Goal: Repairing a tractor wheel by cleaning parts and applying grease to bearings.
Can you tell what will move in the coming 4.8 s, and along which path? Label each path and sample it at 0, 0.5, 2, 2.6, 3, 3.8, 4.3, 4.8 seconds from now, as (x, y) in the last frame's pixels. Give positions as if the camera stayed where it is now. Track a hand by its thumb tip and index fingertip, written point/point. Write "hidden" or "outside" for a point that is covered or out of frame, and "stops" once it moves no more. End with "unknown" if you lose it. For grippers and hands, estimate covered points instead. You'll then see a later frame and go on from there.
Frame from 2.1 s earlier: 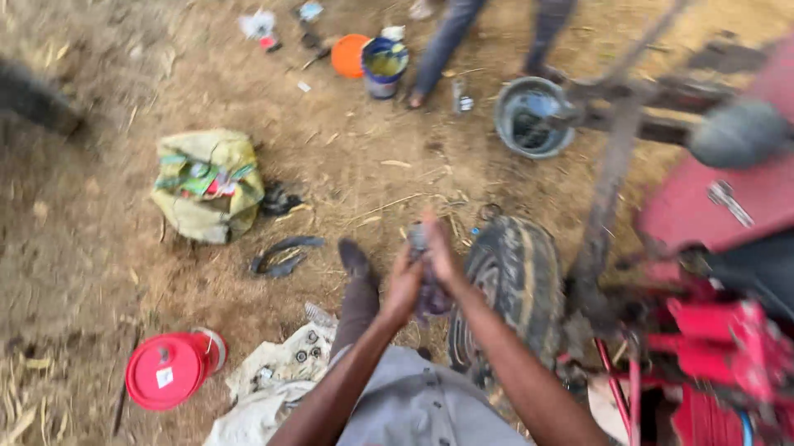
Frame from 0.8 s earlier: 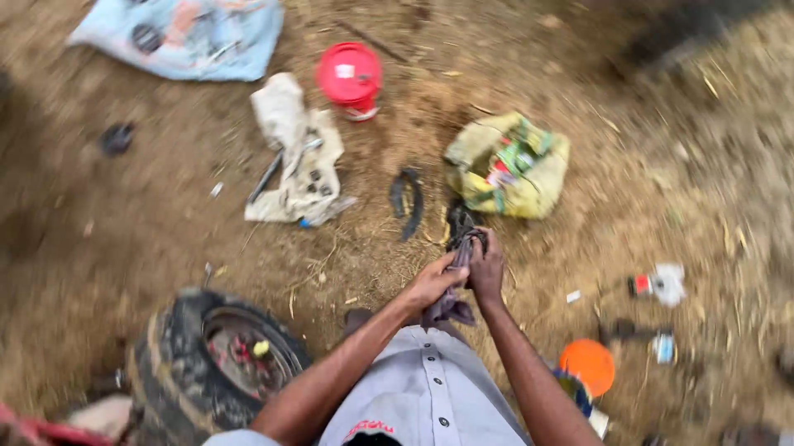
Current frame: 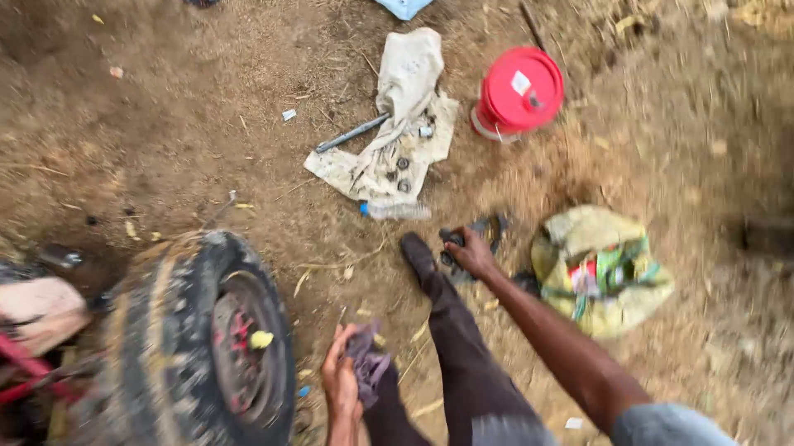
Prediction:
purple rag: (366, 362) (391, 220) (369, 211) (382, 208) (386, 193) (361, 210) (316, 244) (308, 315)
dark grey rag: (453, 248) (428, 202) (435, 214) (435, 214) (435, 214) (435, 214) (435, 214) hidden
tapered roller bearing: (403, 186) (403, 186) (403, 186) (403, 186) (409, 188) (342, 205) (313, 249) (325, 321)
silver socket: (426, 131) (426, 131) (380, 185) (410, 164) (427, 152) stops
small axle nut: (391, 175) (391, 175) (370, 191) (382, 191) (385, 173) (386, 185) stops
left hand: (354, 357)/(353, 331) (386, 200)/(387, 197) (365, 195)/(367, 191) (378, 191)/(377, 186) (381, 176)/(378, 172) (343, 211)/(339, 198) (318, 260)/(305, 248) (322, 333)/(315, 328)
right hand: (447, 243)/(454, 232) (418, 194)/(423, 183) (382, 197)/(378, 187) (404, 172)/(404, 168) (413, 184)/(413, 185) (372, 211)/(368, 207) (309, 236)/(304, 234) (306, 312)/(298, 311)

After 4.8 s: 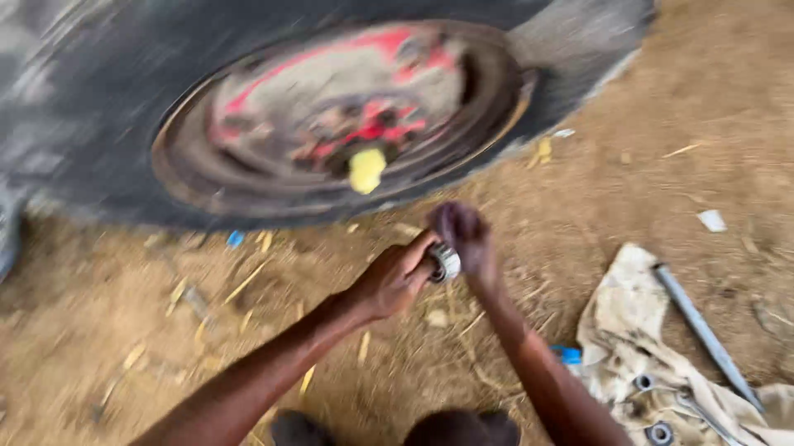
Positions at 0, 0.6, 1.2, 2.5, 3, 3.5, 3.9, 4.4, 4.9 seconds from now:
purple rag: (454, 225) (370, 251) (376, 273) (319, 292) (311, 274) (322, 275) (325, 295) (344, 297) (297, 353)
tapered roller bearing: (443, 261) (345, 260) hidden (298, 298) (294, 303) (309, 285) (311, 279) (315, 272) (321, 267)
left hand: (434, 256)/(442, 242) (356, 259)/(360, 248) (359, 273)/(356, 251) (288, 266)/(302, 242) (284, 276)/(302, 252) (294, 266)/(308, 251) (322, 254)/(323, 239) (334, 258)/(329, 245) (286, 299)/(290, 279)
right hand: (466, 221)/(464, 205) (374, 244)/(363, 234) (369, 256)/(368, 248) (324, 302)/(320, 269) (315, 295)/(310, 276) (351, 269)/(339, 255) (328, 293)/(322, 288) (335, 260)/(327, 240) (343, 239)/(331, 233)

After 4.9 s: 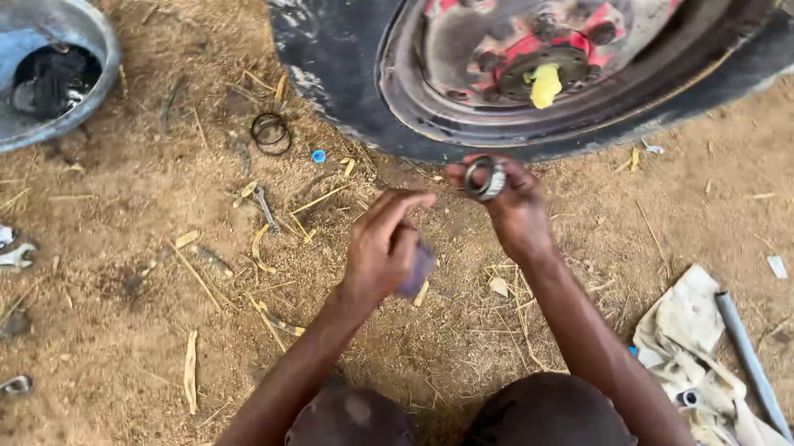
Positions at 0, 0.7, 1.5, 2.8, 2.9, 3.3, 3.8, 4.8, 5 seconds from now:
purple rag: (417, 268) (480, 213) (465, 244) (479, 233) (483, 261) (455, 223) (494, 179) (478, 244) (481, 244)
tapered roller bearing: (484, 178) (415, 177) hidden hidden (470, 226) (461, 217) (449, 204) (451, 191) (436, 208)
left hand: (424, 208)/(432, 189) (416, 196)/(423, 185) (438, 212)/(452, 214) (457, 220)/(471, 219) (454, 228)/(468, 227) (445, 212)/(460, 213) (434, 209)/(452, 201) (427, 185)/(447, 194) (417, 186)/(433, 206)
right hand: (484, 170)/(474, 159) (480, 202)/(476, 181) (454, 215)/(443, 189) (476, 204)/(469, 194) (475, 189)/(468, 197) (479, 210)/(462, 187) (491, 161)/(485, 157) (462, 208)/(462, 214) (464, 211)/(455, 207)

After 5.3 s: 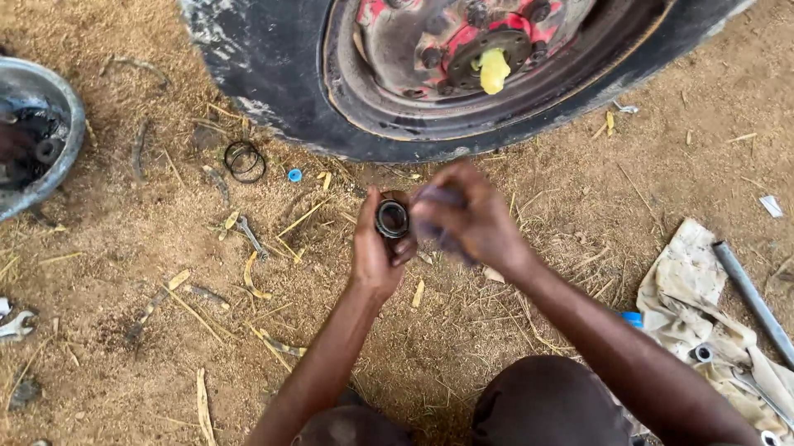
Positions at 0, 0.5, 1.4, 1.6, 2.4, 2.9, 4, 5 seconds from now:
purple rag: (442, 221) (414, 209) (419, 214) (435, 227) (416, 199) (423, 203) (400, 213) (440, 217)
tapered roller bearing: (392, 218) (398, 220) (404, 219) (406, 215) (398, 224) (404, 226) (384, 238) (417, 241)
left hand: (369, 191)/(403, 208) (365, 181)/(400, 208) (379, 182)/(411, 209) (378, 182)/(407, 191) (400, 185)/(413, 194) (405, 187)/(418, 198) (383, 200)/(395, 210) (418, 204)/(429, 210)
right hand: (422, 204)/(423, 196) (406, 211)/(404, 202) (409, 211)/(413, 209) (418, 212)/(414, 211) (524, 143)/(537, 82) (500, 146)/(484, 95) (459, 100)/(489, 93) (517, 153)/(510, 145)

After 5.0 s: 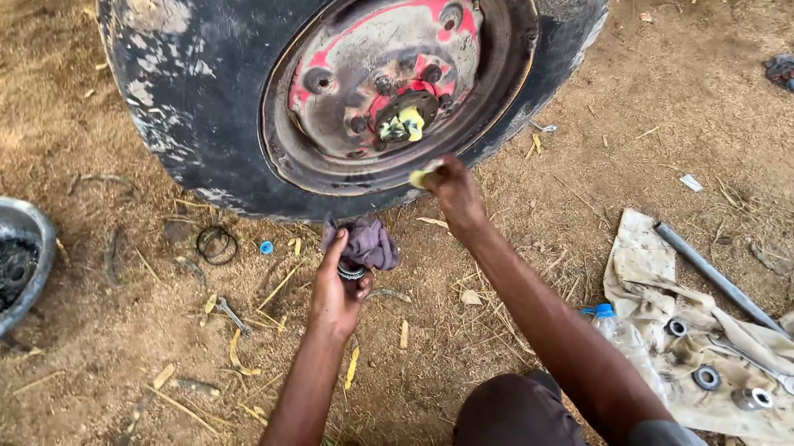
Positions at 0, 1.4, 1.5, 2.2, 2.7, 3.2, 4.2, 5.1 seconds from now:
purple rag: (367, 243) (370, 254) (368, 254) (372, 252) (371, 244) (372, 240) (381, 329) (381, 329)
tapered roller bearing: (351, 269) (349, 281) (349, 282) (347, 282) (353, 275) (366, 279) (375, 279) (383, 248)
left hand: (342, 235)/(358, 239) (341, 247)/(357, 250) (343, 245)/(358, 247) (339, 245)/(356, 254) (345, 240)/(359, 249) (358, 244)/(377, 253) (364, 258)/(383, 277) (360, 211)/(378, 253)
right hand: (427, 176)/(420, 170) (444, 143)/(439, 136) (442, 137)/(440, 135) (398, 182)/(390, 139) (449, 157)/(422, 123) (438, 198)/(431, 185) (452, 238)/(439, 228) (399, 248)/(381, 225)

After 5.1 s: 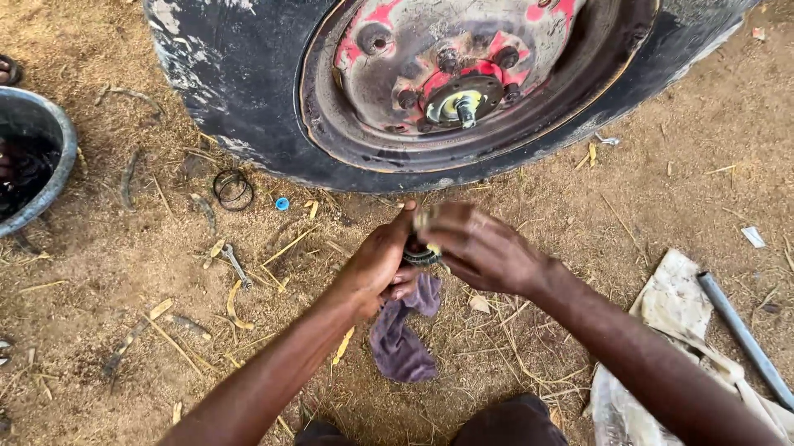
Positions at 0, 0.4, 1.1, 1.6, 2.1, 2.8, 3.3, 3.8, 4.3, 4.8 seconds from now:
tapered roller bearing: (422, 250) (435, 228) (424, 231) (435, 210) (419, 220) (422, 226) (430, 214) (420, 222) (388, 236) (115, 361)
left hand: (405, 205)/(414, 254) (412, 209)/(437, 240) (394, 217)/(420, 238) (399, 218)/(426, 228) (388, 209)/(414, 221) (386, 214)/(412, 226) (394, 221)/(420, 225) (386, 216)/(406, 230) (345, 235)/(368, 231) outside/(74, 429)
right hand: (435, 250)/(423, 222) (450, 238)/(454, 229) (443, 239)/(451, 224) (450, 207)/(457, 186) (440, 226)/(449, 212) (439, 232)/(449, 220) (442, 209)/(456, 186) (440, 222)/(449, 207) (415, 227)/(414, 216) (145, 342)/(115, 333)

